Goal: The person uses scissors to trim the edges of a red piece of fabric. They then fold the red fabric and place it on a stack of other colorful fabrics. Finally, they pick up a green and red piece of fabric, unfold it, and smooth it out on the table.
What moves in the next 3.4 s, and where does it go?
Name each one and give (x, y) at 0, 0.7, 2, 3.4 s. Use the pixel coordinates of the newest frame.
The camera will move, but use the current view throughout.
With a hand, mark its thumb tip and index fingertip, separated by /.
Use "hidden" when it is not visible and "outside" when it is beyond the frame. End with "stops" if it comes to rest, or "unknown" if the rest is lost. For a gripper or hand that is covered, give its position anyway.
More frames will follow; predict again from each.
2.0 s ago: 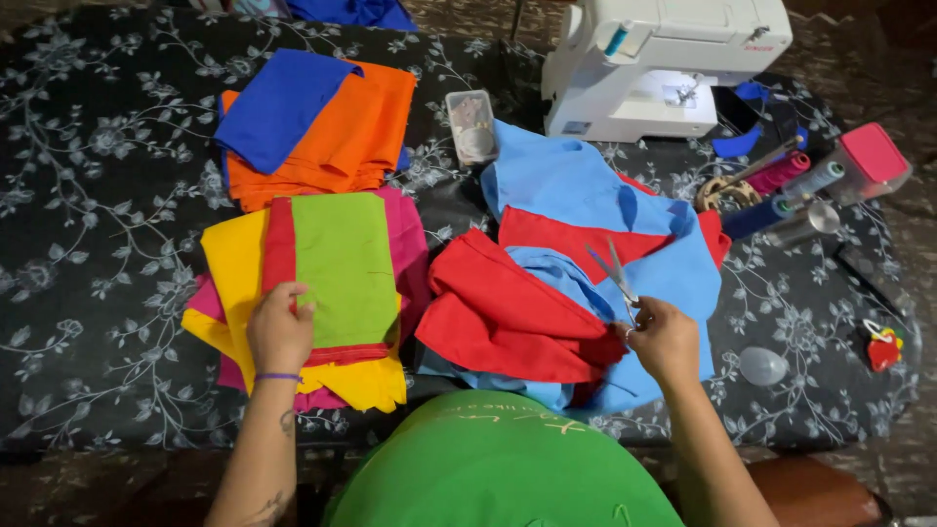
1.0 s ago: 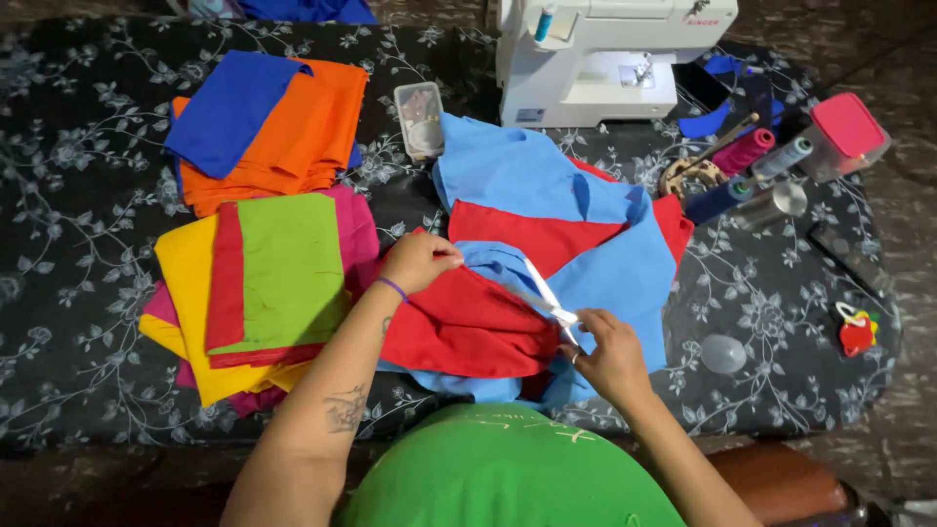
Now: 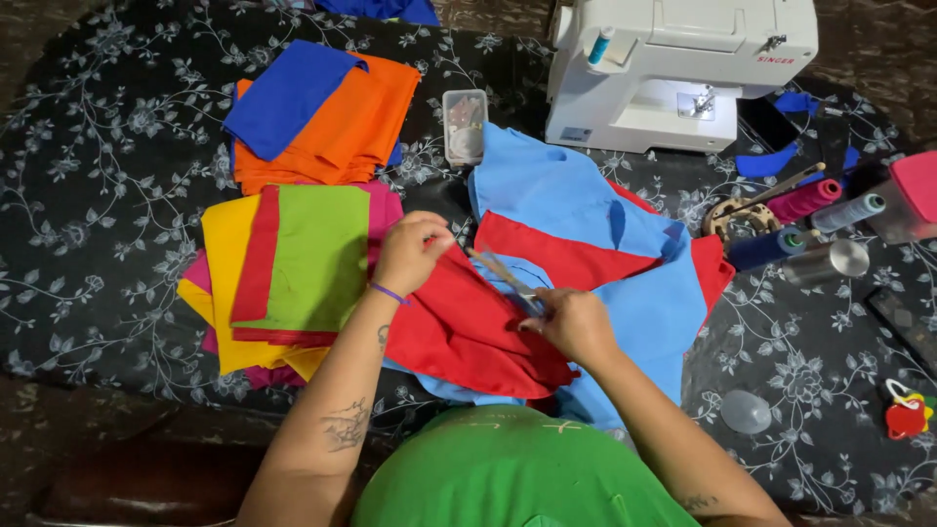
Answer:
metal scissors: (520, 288) (544, 307) (624, 368) (594, 400)
left hand: (449, 240)/(449, 238) (458, 291)/(460, 289) (519, 357)/(545, 340) (508, 373)/(539, 346)
right hand: (526, 328)/(534, 295) (546, 355)/(562, 323) (619, 392)/(628, 369) (586, 430)/(598, 399)

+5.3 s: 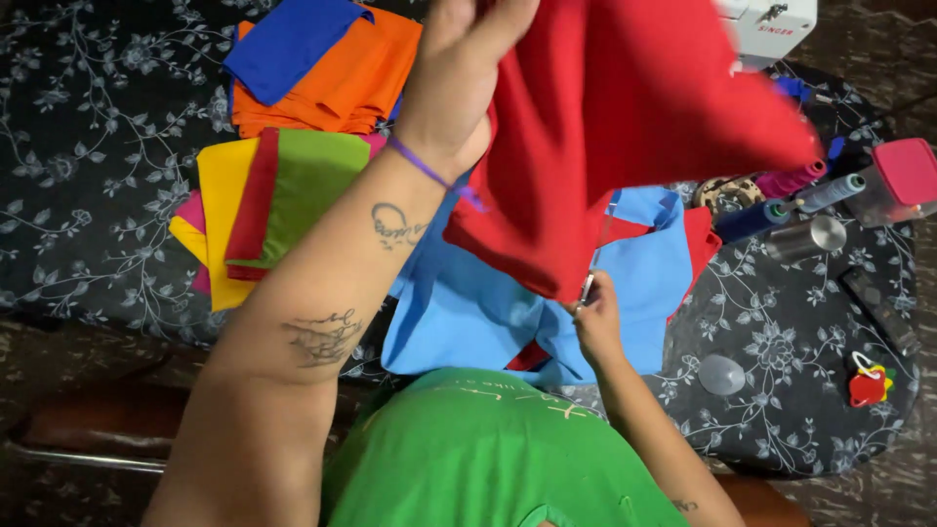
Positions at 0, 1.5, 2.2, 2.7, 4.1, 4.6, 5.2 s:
metal scissors: (590, 278) (614, 303) stops
red and light blue fabric piece: hidden (475, 253) (486, 225) (505, 208) (501, 221) (478, 241) (281, 163)
right hand: (557, 295)/(579, 282) (580, 204)/(573, 206) (621, 235)/(533, 225) (779, 259)/(604, 125) (582, 266)/(581, 250) (509, 282)/(526, 278) (524, 285)/(519, 277)

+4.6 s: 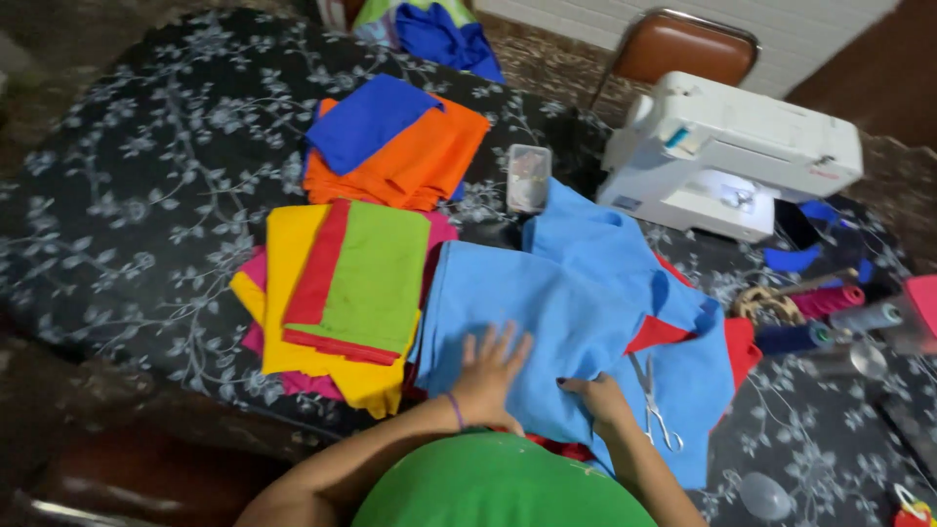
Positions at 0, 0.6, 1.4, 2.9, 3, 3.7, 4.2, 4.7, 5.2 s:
red and light blue fabric piece: (520, 329) (347, 250) (193, 231) stops
green and red fabric piece: (360, 278) (360, 278) (381, 273) (520, 328) (518, 330) (515, 325) (518, 327) (517, 345) (512, 345)
left hand: (520, 427)/(523, 332) (264, 243)/(250, 220) (334, 285)/(310, 273) (496, 349)/(495, 339) (493, 343)/(486, 343) (407, 333)/(406, 311) (471, 377)/(471, 369) (492, 373)/(491, 369) (488, 341)/(491, 357)
right hand: (554, 380)/(568, 375) (574, 389)/(567, 378) (553, 404)/(547, 401) (544, 422)/(554, 407) (560, 421)/(569, 408) (635, 422)/(641, 407) (522, 390)/(519, 380) (544, 360)/(537, 363) (520, 375)/(533, 367)

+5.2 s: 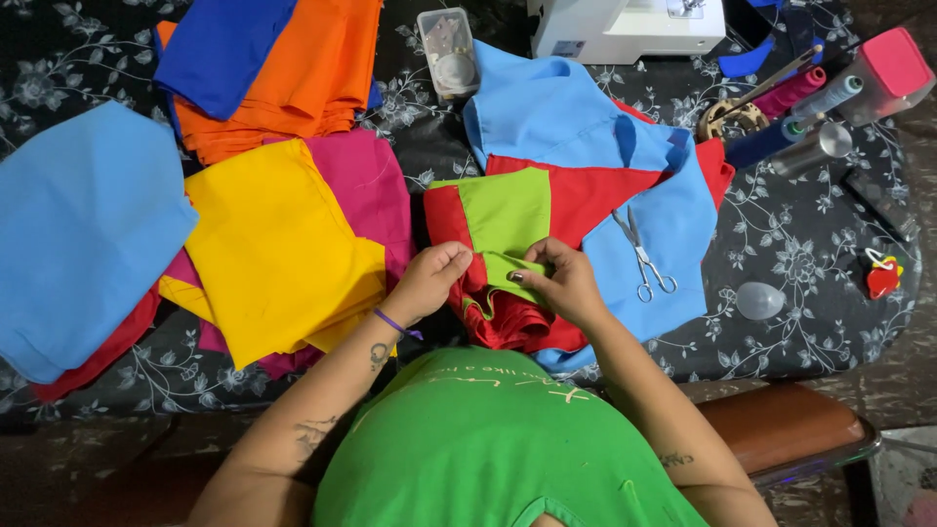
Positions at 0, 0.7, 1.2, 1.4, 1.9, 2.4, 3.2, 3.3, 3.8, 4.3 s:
green and red fabric piece: (493, 249) (501, 232) (492, 197) (508, 189) (440, 203) (433, 223) (426, 226) (428, 226) (433, 249) (434, 250)
left hand: (466, 254)/(476, 269) (385, 208)/(397, 196) (164, 40)/outside (92, 8)/outside outside/(0, 78) (210, 286)/(222, 270) (363, 302)/(367, 295) (367, 296)/(369, 292) (371, 273)/(376, 285) (378, 279)/(384, 286)
right hand: (511, 277)/(522, 264) (618, 222)/(621, 213) (853, 111)/(861, 89) (930, 78)/outside (928, 153)/(920, 138) (655, 311)/(636, 304) (563, 309)/(554, 302) (575, 299)/(565, 295) (629, 258)/(620, 266) (638, 262)/(630, 266)

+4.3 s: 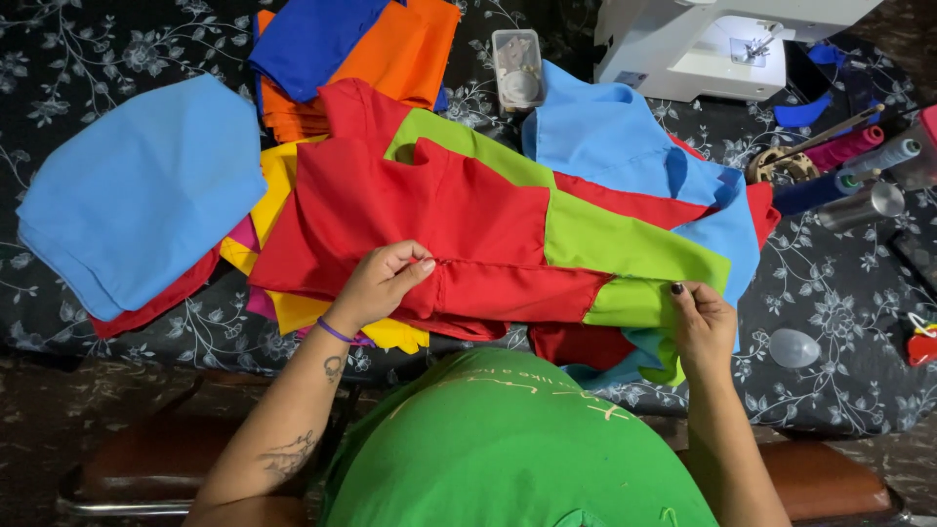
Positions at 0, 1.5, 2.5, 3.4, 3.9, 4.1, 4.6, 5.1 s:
green and red fabric piece: (486, 246) (495, 246) (546, 247) (517, 264) (503, 255) (511, 259) (533, 257) (576, 273)
left hand: (433, 264)/(436, 272) (304, 223)/(323, 204) (440, 227)/(452, 210) (410, 299)/(405, 279) (420, 278)/(414, 277) (485, 290)/(486, 285) (325, 191)/(350, 165) (333, 190)/(348, 186)
right hand: (679, 286)/(670, 290) (739, 293)/(736, 289) (610, 322)/(616, 311) (719, 300)/(741, 289) (576, 310)/(583, 272) (531, 333)/(545, 288) (739, 316)/(723, 311) (875, 306)/(859, 335)

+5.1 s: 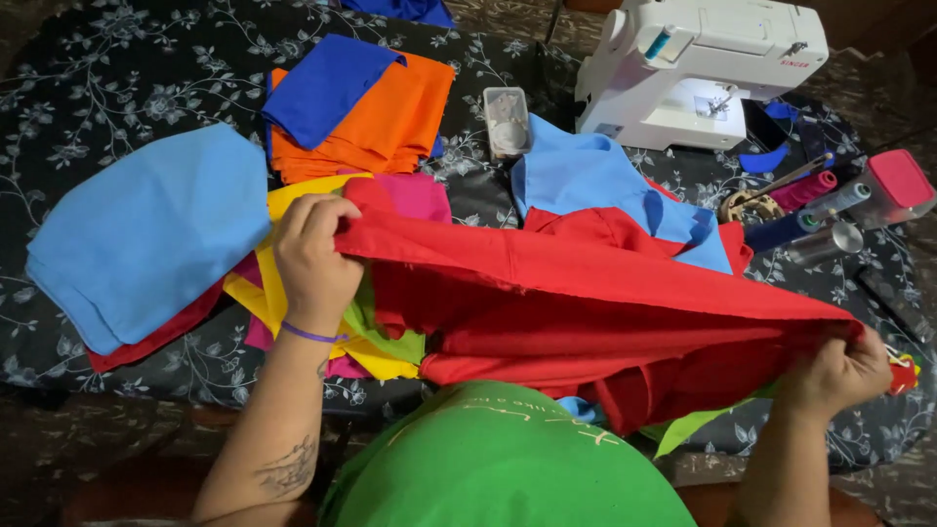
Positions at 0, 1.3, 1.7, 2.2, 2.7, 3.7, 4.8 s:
left hand: (341, 222)/(355, 218) (428, 322)/(430, 325) (421, 285)/(426, 303) (483, 303)/(480, 281) (534, 324)/(535, 325) (550, 327)/(554, 326) (551, 391)/(556, 375)
right hand: (841, 331)/(829, 358) (537, 327)/(528, 328) (569, 314)/(576, 339) (566, 315)/(572, 344) (562, 321)/(545, 335) (558, 327)/(554, 316) (572, 390)/(580, 362)

